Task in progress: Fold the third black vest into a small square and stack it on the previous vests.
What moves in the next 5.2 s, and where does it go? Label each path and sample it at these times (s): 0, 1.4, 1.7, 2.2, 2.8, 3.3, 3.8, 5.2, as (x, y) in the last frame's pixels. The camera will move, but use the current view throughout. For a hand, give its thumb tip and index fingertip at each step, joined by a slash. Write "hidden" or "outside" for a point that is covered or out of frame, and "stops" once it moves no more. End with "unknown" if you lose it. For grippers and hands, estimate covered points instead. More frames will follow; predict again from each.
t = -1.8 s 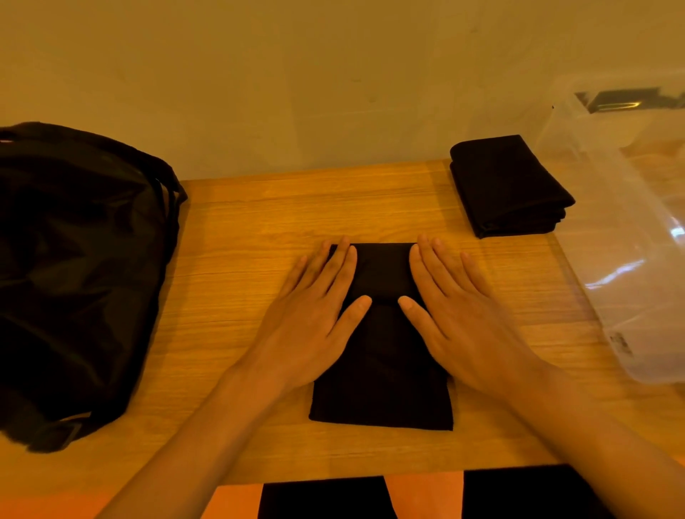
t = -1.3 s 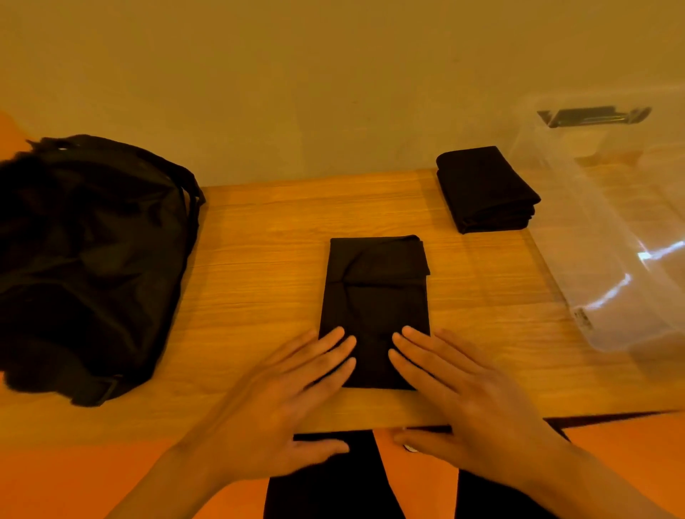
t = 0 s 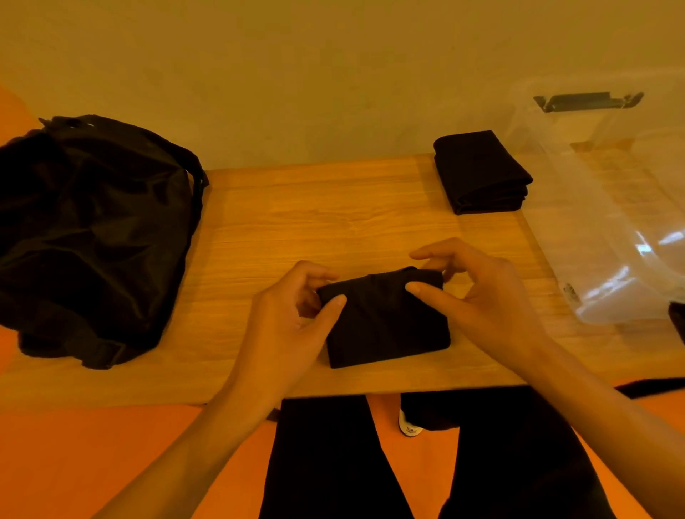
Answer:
black vest: (385, 317) (393, 306) (393, 308) (375, 310) (381, 310) (380, 309) (412, 243) (475, 163)
left hand: (342, 297)/(340, 280) (388, 303)/(359, 265) (383, 301)/(354, 259) (368, 313)/(347, 264) (354, 301)/(335, 280) (354, 293)/(347, 274) (395, 204)/(401, 194) (473, 103)/(473, 113)
right hand: (415, 287)/(412, 253) (394, 265)/(400, 243) (396, 261)/(391, 254) (387, 308)/(379, 261) (398, 284)/(385, 247) (399, 288)/(400, 276) (450, 214)/(452, 210) (502, 163)/(512, 172)

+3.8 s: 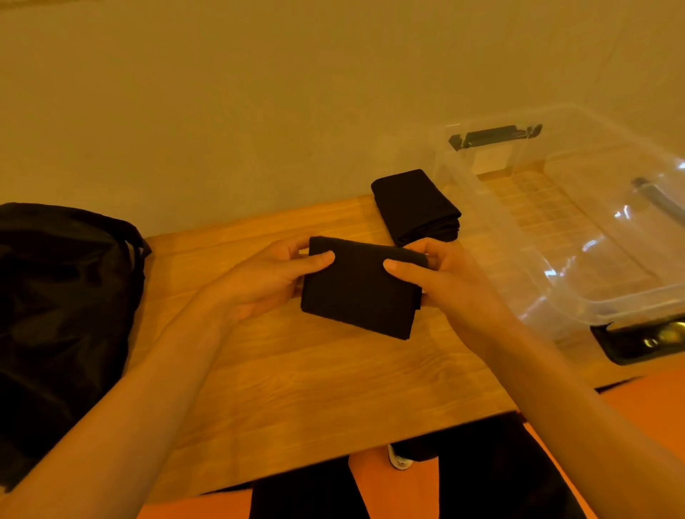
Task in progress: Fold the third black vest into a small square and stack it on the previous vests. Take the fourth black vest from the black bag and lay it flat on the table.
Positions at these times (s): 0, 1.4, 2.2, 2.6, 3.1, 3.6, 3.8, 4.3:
black vest: (362, 287) (414, 192) (420, 192) (411, 204) stops
left hand: (335, 258)/(342, 244) (399, 148)/(402, 156) (409, 183)/(418, 166) (389, 177)/(393, 155) (292, 228)/(283, 213) outside outside outside
right hand: (387, 263)/(390, 256) (429, 205)/(440, 212) (407, 213)/(433, 192) (404, 213)/(430, 185) (318, 214)/(341, 188) (10, 230)/(61, 210) outside outside

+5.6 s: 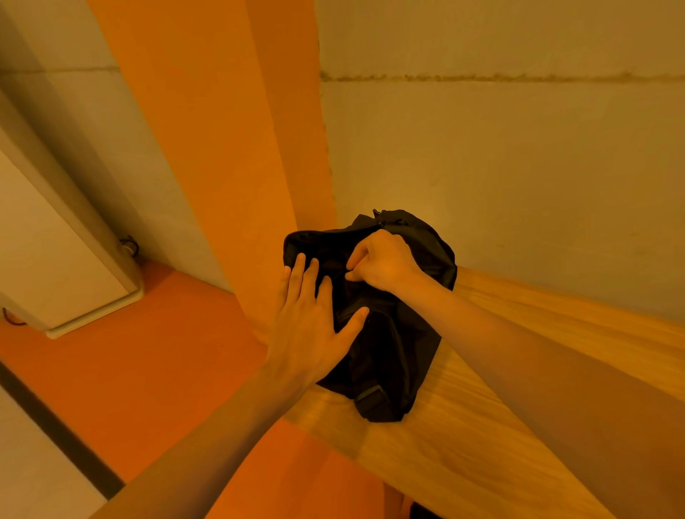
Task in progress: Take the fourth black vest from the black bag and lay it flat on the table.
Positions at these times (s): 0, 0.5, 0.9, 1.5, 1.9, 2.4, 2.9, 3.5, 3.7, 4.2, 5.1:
black vest: (348, 281) (371, 226) (424, 186) outside outside outside outside outside outside outside outside
left hand: (364, 303)/(329, 276) (376, 245)/(351, 238) (413, 97)/(420, 136) outside outside outside outside outside outside (658, 17)/(624, 90) outside
right hand: (344, 272)/(346, 267) (376, 183)/(374, 173) (523, 44)/(526, 21) outside outside outside outside outside outside outside unknown

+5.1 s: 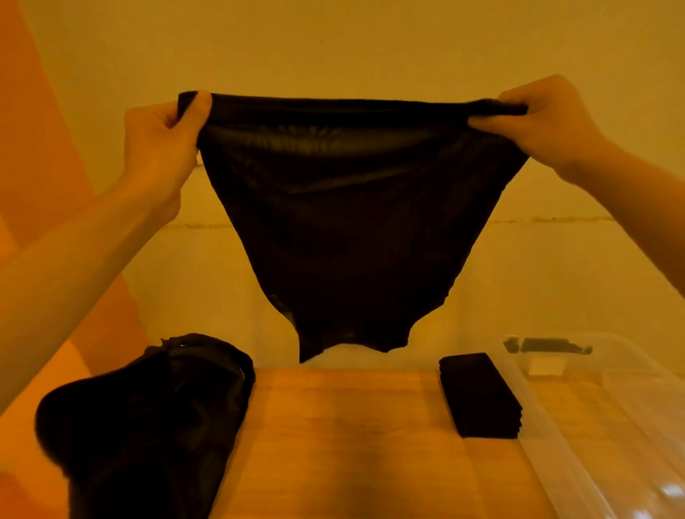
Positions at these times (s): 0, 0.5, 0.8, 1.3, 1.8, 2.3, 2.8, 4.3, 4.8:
black vest: (353, 219) (349, 350) (341, 383) (395, 318) (369, 325) (350, 251) (360, 228) outside outside
left hand: (205, 93)/(217, 114) (257, 191)/(280, 203) (353, 172)/(374, 188) (353, 318)/(364, 303) (275, 301)/(271, 305) (234, 168)/(230, 162) (245, 101)/(238, 97) unknown
right hand: (472, 117)/(487, 135) (446, 334)/(435, 346) (345, 232)/(331, 205) (386, 166)/(384, 170) (448, 183)/(446, 190) (471, 141)/(468, 146) (487, 75)/(493, 82) outside unknown

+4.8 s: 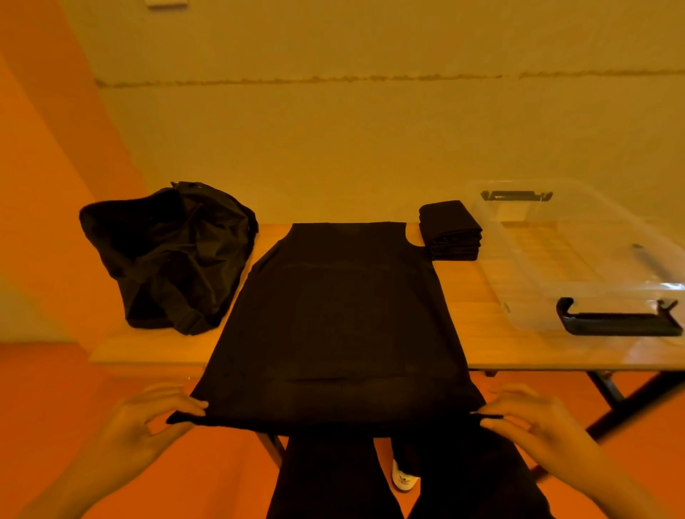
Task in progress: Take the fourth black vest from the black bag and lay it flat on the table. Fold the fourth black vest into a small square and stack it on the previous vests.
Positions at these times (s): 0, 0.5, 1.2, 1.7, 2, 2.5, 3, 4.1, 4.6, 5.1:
black vest: (343, 314) (341, 328) (342, 305) (344, 290) (346, 295) (345, 294) (345, 316) stops

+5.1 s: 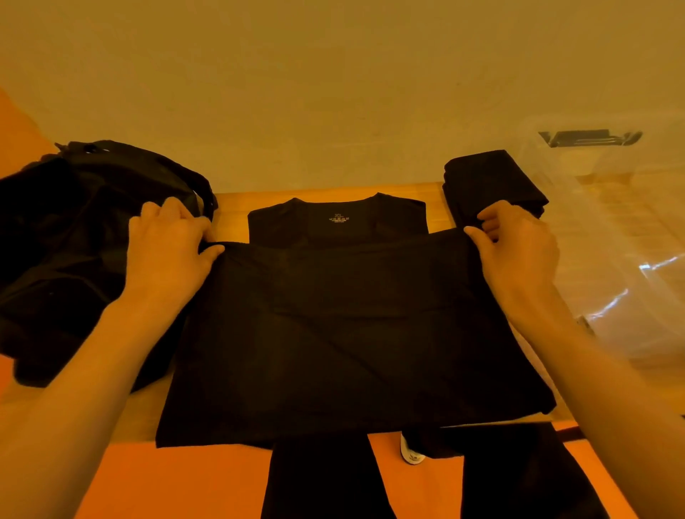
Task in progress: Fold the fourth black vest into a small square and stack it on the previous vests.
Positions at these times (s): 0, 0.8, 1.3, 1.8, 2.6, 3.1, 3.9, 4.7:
left hand: (212, 253)/(199, 240) (300, 330)/(272, 277) (302, 298)/(272, 250) (337, 372)/(308, 312) (310, 404)/(276, 346) (310, 409)/(272, 345) (450, 307)/(453, 259) (433, 310)/(435, 257)
right hand: (469, 224)/(481, 215) (414, 295)/(421, 248) (393, 290)/(401, 248) (355, 311)/(352, 265) (224, 273)/(213, 244) (234, 262)/(231, 230) (456, 369)/(471, 316) (452, 360)/(466, 314)

